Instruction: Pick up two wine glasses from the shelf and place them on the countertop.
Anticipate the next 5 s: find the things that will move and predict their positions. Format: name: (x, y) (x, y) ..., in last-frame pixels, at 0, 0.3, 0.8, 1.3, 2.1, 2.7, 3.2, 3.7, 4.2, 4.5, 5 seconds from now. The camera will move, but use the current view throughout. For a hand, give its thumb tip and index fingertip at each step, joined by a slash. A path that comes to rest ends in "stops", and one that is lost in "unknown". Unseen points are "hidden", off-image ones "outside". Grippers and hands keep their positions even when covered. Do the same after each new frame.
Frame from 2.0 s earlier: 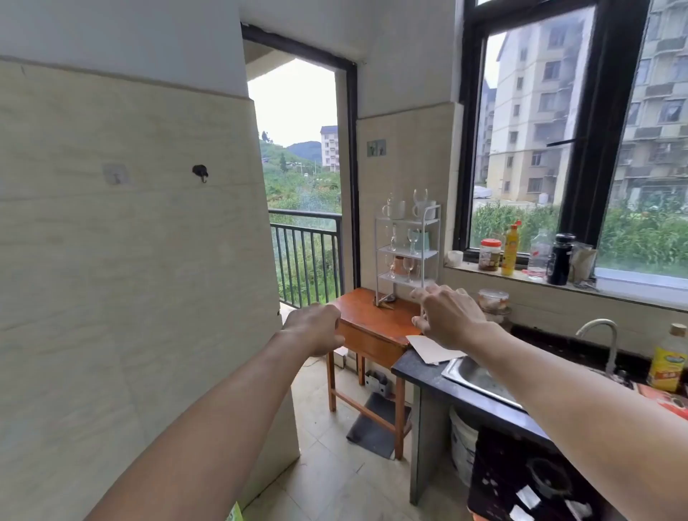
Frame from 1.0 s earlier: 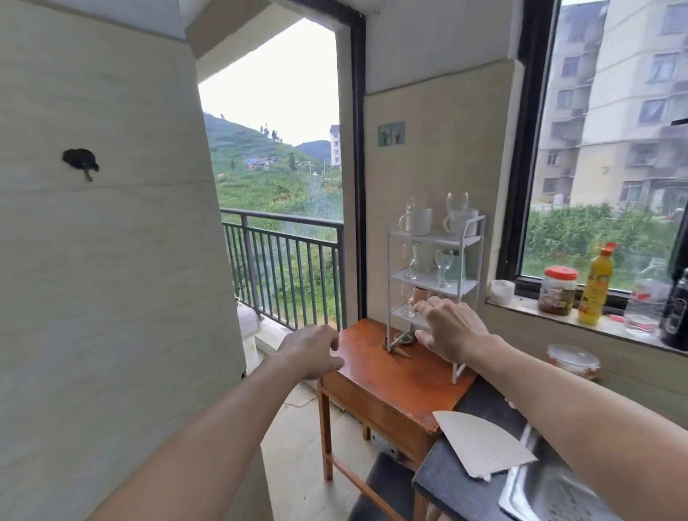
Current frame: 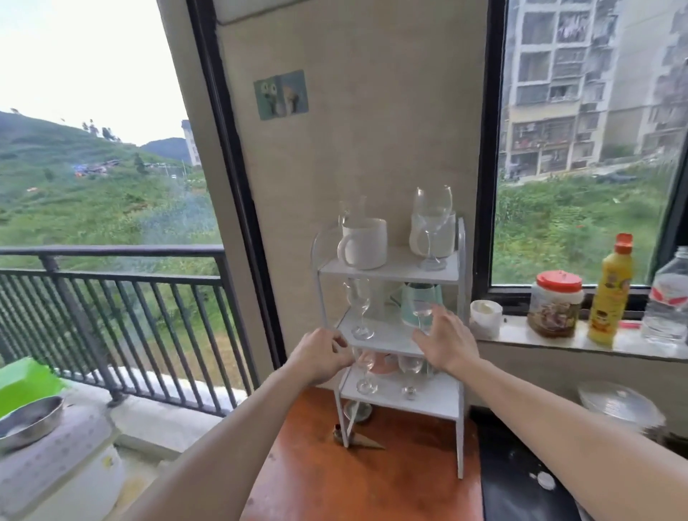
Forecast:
small clear wine glass: (360, 305) (360, 305) (363, 307) (434, 423) hidden hidden hidden hidden hidden hidden hidden
small clear wine glass: (424, 312) (424, 312) (419, 315) (547, 472) hidden hidden hidden hidden hidden hidden hidden
left hand: (355, 357)/(346, 350) (365, 325)/(343, 308) (372, 314)/(365, 299) (441, 428)/(449, 414) unknown
right hand: (415, 330)/(428, 311) (406, 316)/(437, 297) (400, 319)/(422, 305) (513, 465)/(541, 452) unknown

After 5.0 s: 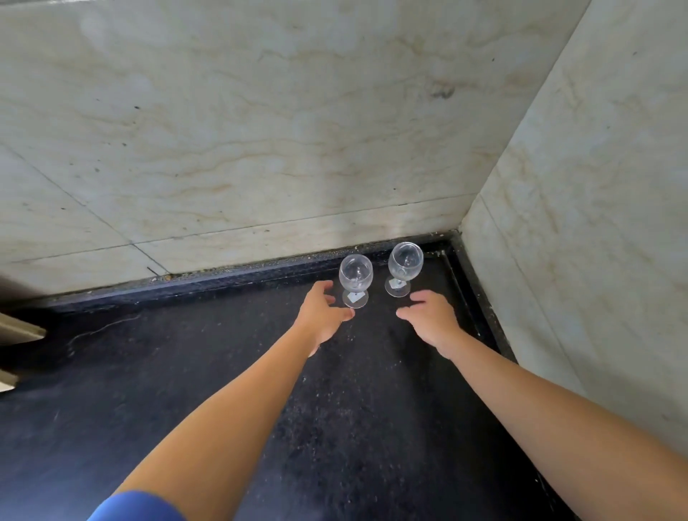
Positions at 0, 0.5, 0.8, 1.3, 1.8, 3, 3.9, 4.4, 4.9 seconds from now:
left hand: (354, 313)/(335, 287) outside outside unknown
right hand: (397, 313)/(410, 297) (248, 471)/(244, 447) outside unknown

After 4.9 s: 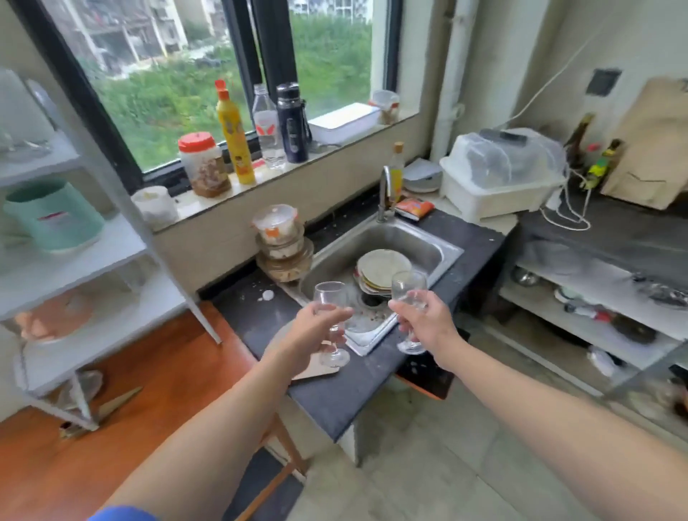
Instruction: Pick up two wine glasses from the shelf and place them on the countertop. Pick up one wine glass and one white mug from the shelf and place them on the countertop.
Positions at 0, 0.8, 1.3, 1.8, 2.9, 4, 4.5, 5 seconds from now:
small clear wine glass: (332, 319) outside outside outside outside outside stops
small clear wine glass: (410, 307) outside outside outside outside outside stops
left hand: (354, 311)/(341, 310) outside outside outside outside outside outside (670, 426)/(649, 428)
right hand: (389, 305)/(404, 299) outside outside outside outside outside outside (641, 356)/(608, 349)

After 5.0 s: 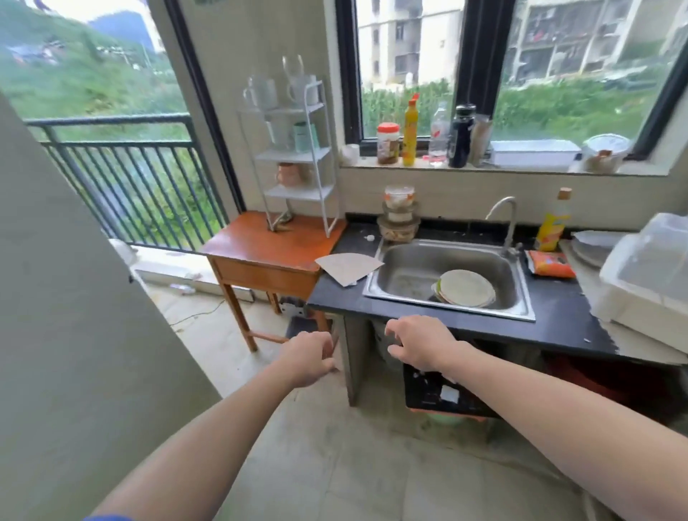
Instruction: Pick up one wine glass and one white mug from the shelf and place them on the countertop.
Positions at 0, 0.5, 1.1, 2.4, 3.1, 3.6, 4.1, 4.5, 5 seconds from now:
large clear wine glass: (294, 78) (294, 78) (294, 78) (286, 86) (360, 182) (549, 411) outside hidden hidden
plain white mug: (262, 93) (262, 93) (262, 93) (249, 90) (327, 171) (486, 323) outside outside hidden
left hand: (337, 359)/(333, 353) (266, 253)/(263, 251) (237, 186)/(236, 185) (245, 86)/(245, 96) (321, 160)/(314, 168) (484, 300)/(462, 303) outside outside unknown
right hand: (387, 344)/(386, 332) (301, 232)/(300, 228) (269, 154)/(270, 150) (269, 73)/(288, 67) (348, 162)/(364, 164) (530, 361)/(583, 389) outside unknown

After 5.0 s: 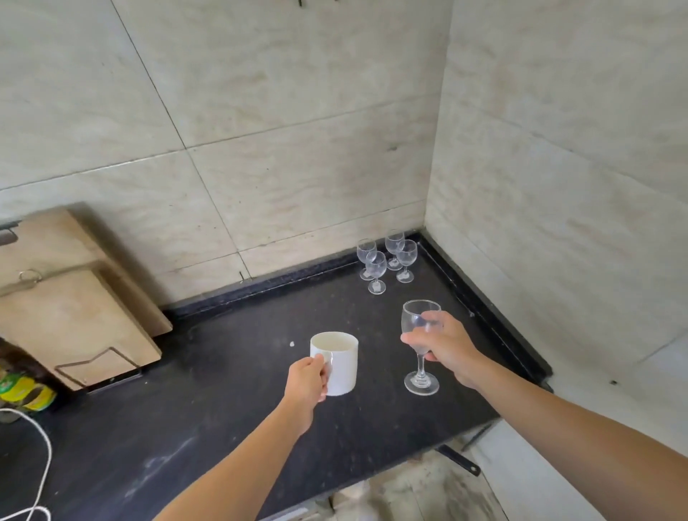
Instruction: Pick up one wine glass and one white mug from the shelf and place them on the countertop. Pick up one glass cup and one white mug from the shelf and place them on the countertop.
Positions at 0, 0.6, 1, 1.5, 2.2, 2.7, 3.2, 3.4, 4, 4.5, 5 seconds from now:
large clear wine glass: (421, 339) (388, 285) (384, 279) (385, 286) stops
plain white mug: (334, 362) (340, 276) (340, 268) stops
left hand: (317, 364)/(320, 378) (332, 285)/(338, 288) (330, 278)/(336, 283) (325, 301)/(326, 303) outside unknown
right hand: (402, 339)/(418, 316) (375, 296)/(390, 274) (372, 290)/(383, 270) (395, 322)/(401, 312) outside unknown

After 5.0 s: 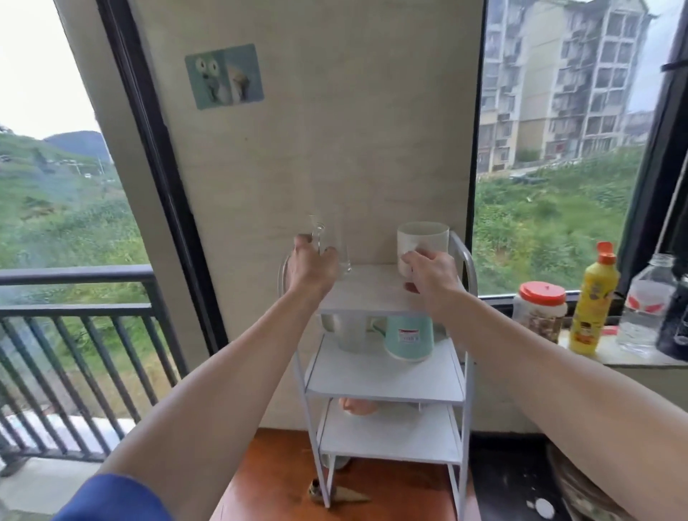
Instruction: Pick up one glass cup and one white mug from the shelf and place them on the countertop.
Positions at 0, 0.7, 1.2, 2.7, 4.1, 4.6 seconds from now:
clear glass cup with handle: (331, 245) (322, 275) (504, 483) hidden hidden hidden
white mug with orange print: (423, 248) (424, 285) outside hidden hidden hidden
left hand: (328, 250)/(315, 243) (301, 258)/(292, 276) (472, 445)/(466, 507) unknown
right hand: (405, 258)/(409, 262) (444, 280)/(433, 298) outside unknown

